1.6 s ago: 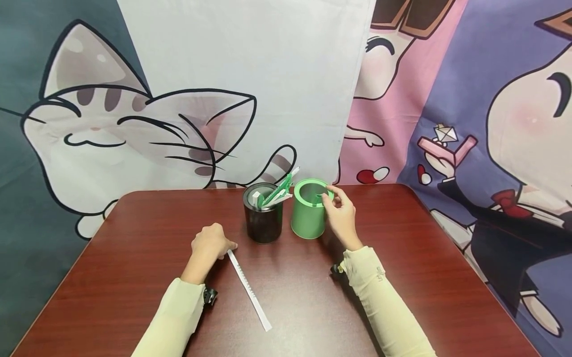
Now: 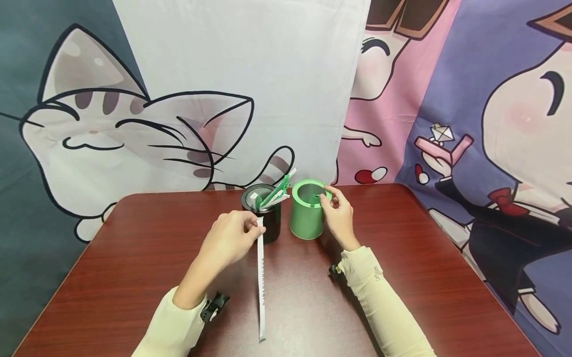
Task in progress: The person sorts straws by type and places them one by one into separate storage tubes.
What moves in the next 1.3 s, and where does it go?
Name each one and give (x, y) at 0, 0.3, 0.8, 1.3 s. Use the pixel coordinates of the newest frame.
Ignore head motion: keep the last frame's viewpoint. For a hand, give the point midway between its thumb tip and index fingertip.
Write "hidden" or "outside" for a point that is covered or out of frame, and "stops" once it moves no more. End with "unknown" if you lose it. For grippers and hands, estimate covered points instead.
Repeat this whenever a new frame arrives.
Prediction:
white paper-wrapped straw: (261, 280) (278, 232) (282, 192) (295, 189)
left hand: (261, 232) (264, 208) (262, 188) (279, 185)

